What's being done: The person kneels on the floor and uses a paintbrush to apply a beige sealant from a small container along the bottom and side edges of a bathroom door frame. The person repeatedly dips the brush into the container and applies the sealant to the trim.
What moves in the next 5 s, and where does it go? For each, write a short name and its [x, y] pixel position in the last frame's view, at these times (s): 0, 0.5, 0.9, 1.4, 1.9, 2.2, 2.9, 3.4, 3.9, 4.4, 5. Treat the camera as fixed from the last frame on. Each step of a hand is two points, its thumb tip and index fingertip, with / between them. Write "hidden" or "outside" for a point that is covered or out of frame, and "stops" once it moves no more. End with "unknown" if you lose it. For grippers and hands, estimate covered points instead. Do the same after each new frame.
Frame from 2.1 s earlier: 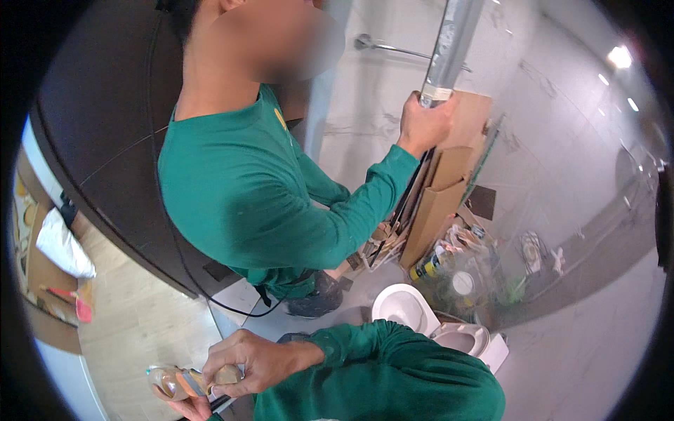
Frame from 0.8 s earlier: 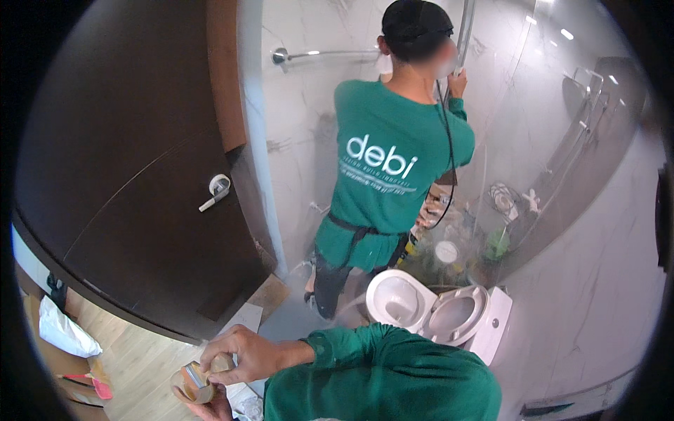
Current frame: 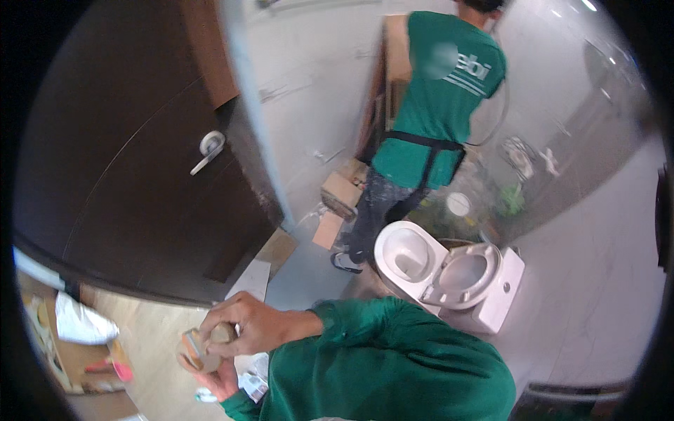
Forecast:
wooden-handled paintbrush: [206, 340] [201, 312] [184, 327] [165, 340] [169, 356] [170, 358] [179, 344] [200, 375] [217, 398] [225, 419] [222, 419]
small clear cup of beige sealant: [198, 353] [202, 351] [192, 348] [184, 357] [187, 364] [190, 364] [186, 374] [203, 393] [209, 404] outside outside
left hand: [177, 355]/[188, 333] [178, 355]/[196, 335] [169, 359]/[183, 337] [162, 367]/[172, 347] [165, 378]/[174, 354] [168, 379]/[176, 356] [169, 389]/[174, 366] [185, 404]/[192, 382] [193, 418]/[198, 394] outside/[204, 413] outside/[210, 420]
right hand: [214, 348]/[205, 334] [221, 315]/[208, 302] [201, 326]/[185, 313] [177, 337]/[162, 326] [172, 352]/[162, 345] [174, 355]/[163, 348] [193, 338]/[177, 331] [220, 369]/[200, 370] [237, 384]/[224, 397] [238, 400]/[233, 417] [236, 405]/[225, 414]

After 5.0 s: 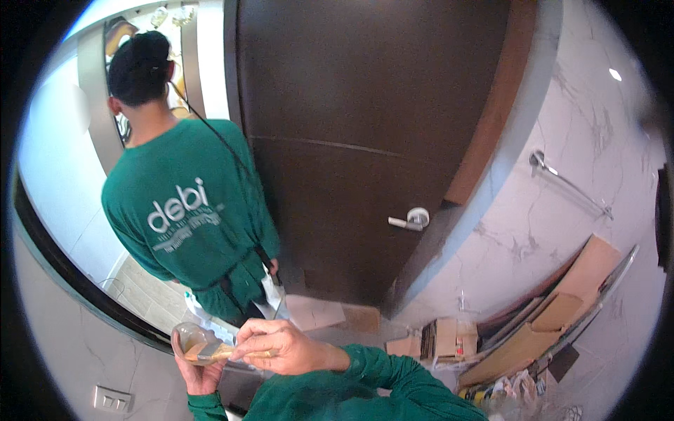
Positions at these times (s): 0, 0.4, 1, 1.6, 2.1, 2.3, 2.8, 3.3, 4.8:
wooden-handled paintbrush: [225, 352] [262, 343] [334, 330] [364, 314] [376, 285] [389, 268] [393, 243] [388, 249] [429, 276]
small clear cup of beige sealant: [197, 344] [212, 344] [226, 314] [245, 294] [244, 281] [239, 278] [255, 263] [304, 266] [303, 313]
dark brown door with lever handle: [353, 132] [353, 132] [353, 132] [353, 132] [353, 132] [353, 132] [384, 165] [393, 160] [410, 179]
left hand: [171, 333]/[196, 328] [191, 332]/[213, 324] [214, 298]/[237, 297] [236, 275]/[255, 280] [235, 261]/[266, 278] [230, 260]/[261, 276] [246, 246]/[274, 261] [295, 249]/[318, 263] [287, 302]/[316, 301]
right hand: [247, 361]/[235, 355] [271, 356]/[264, 338] [344, 336]/[335, 324] [374, 317]/[366, 309] [403, 278]/[389, 283] [413, 260]/[400, 267] [404, 224]/[402, 224] [395, 230]/[395, 226] [438, 253]/[431, 245]

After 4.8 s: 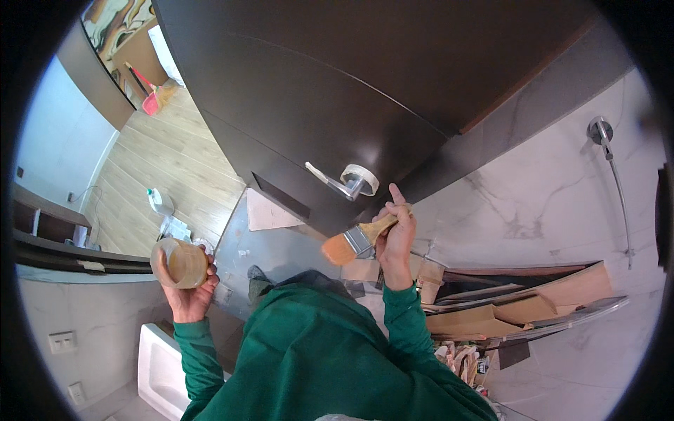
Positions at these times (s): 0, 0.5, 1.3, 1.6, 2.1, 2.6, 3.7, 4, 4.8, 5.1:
wooden-handled paintbrush: [371, 233] [385, 242] [307, 242] [316, 255] [327, 198] [162, 65] hidden hidden hidden hidden
small clear cup of beige sealant: [179, 263] [181, 263] [232, 245] [246, 240] [217, 227] [158, 265] [120, 233] [116, 225] [112, 231] [114, 231]
left hand: [159, 250]/[199, 245] [160, 251]/[199, 246] [209, 224]/[249, 228] [226, 217]/[265, 224] [188, 215]/[231, 213] [137, 265]/[163, 251] [107, 240]/[114, 222] [107, 230]/[111, 217] [103, 238]/[110, 226] [103, 238]/[110, 223]
right hand: [392, 204]/[391, 185] [408, 213]/[404, 190] [342, 229]/[329, 227] [331, 256]/[329, 246] [351, 209]/[345, 197] [202, 76]/[197, 61] unknown

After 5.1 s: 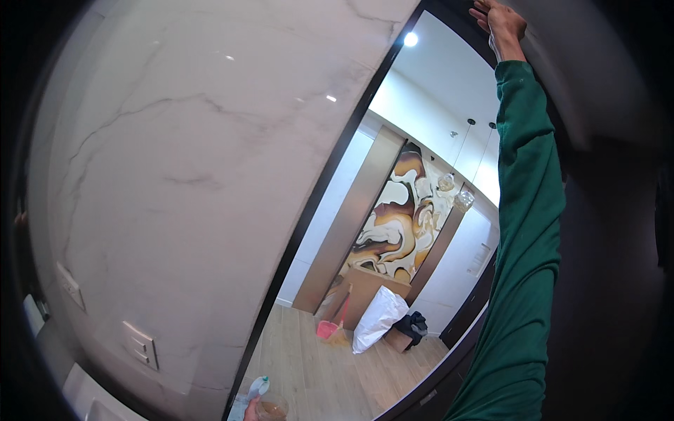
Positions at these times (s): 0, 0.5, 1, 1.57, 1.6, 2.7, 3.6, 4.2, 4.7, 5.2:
wooden-handled paintbrush: [498, 20] [489, 18] [535, 76] [570, 140] [573, 144] hidden outside outside outside [304, 420]
small clear cup of beige sealant: [272, 409] [265, 406] [268, 400] [282, 400] [283, 400] [289, 408] outside outside outside outside
left hand: [259, 396]/[276, 401] [250, 396]/[267, 400] [255, 391]/[275, 396] [272, 391]/[287, 397] [272, 391]/[287, 397] [275, 394]/[298, 406] outside outside outside outside
right hand: outside [502, 22]/[501, 24] [547, 82]/[543, 82] [574, 142]/[572, 141] [576, 146]/[573, 144] [538, 107]/[534, 110] outside outside outside [315, 420]/[311, 417]

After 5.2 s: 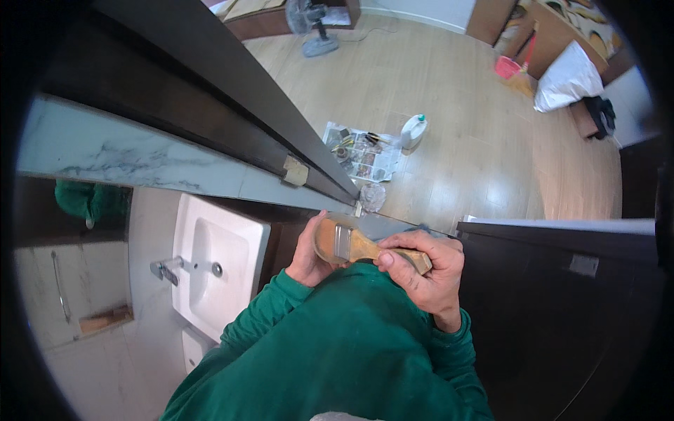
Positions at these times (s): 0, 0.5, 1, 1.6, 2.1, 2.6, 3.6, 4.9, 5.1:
wooden-handled paintbrush: [364, 247] [422, 146] [436, 131] [427, 114] [434, 128] [380, 151] [315, 146] [295, 140] [303, 152]
small clear cup of beige sealant: [333, 240] [371, 193] [394, 193] [388, 173] [401, 194] [372, 279] [382, 295] stops
left hand: [315, 210]/[349, 224] [339, 183]/[368, 173] [363, 204]/[378, 177] [360, 194]/[374, 162] [379, 221]/[386, 184] [356, 305]/[359, 262] [363, 315]/[375, 280] stops
right hand: [383, 254]/[384, 243] [439, 127]/[437, 131] [463, 124]/[445, 109] [450, 98]/[435, 92] [446, 112]/[445, 128] [385, 142]/[387, 164] [341, 155]/[329, 164] [319, 145]/[313, 163] [324, 159]/[321, 171]

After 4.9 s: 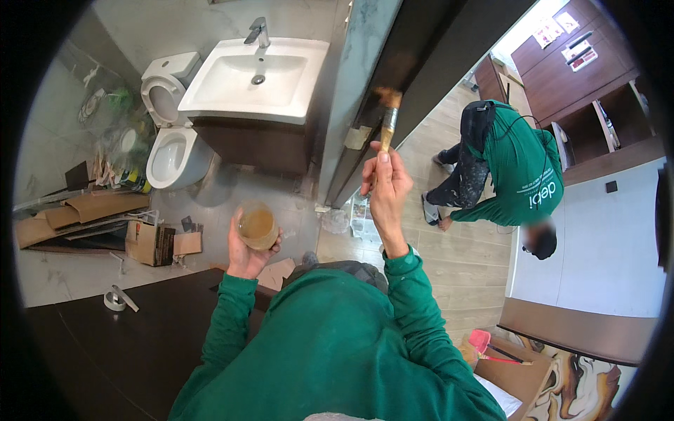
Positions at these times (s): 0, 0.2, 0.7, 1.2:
wooden-handled paintbrush: [386, 135] [376, 144] [377, 151] [364, 162]
right hand: [384, 153]/[369, 151] [372, 161]/[361, 160] [381, 155]/[361, 160] [363, 172]/[350, 174]

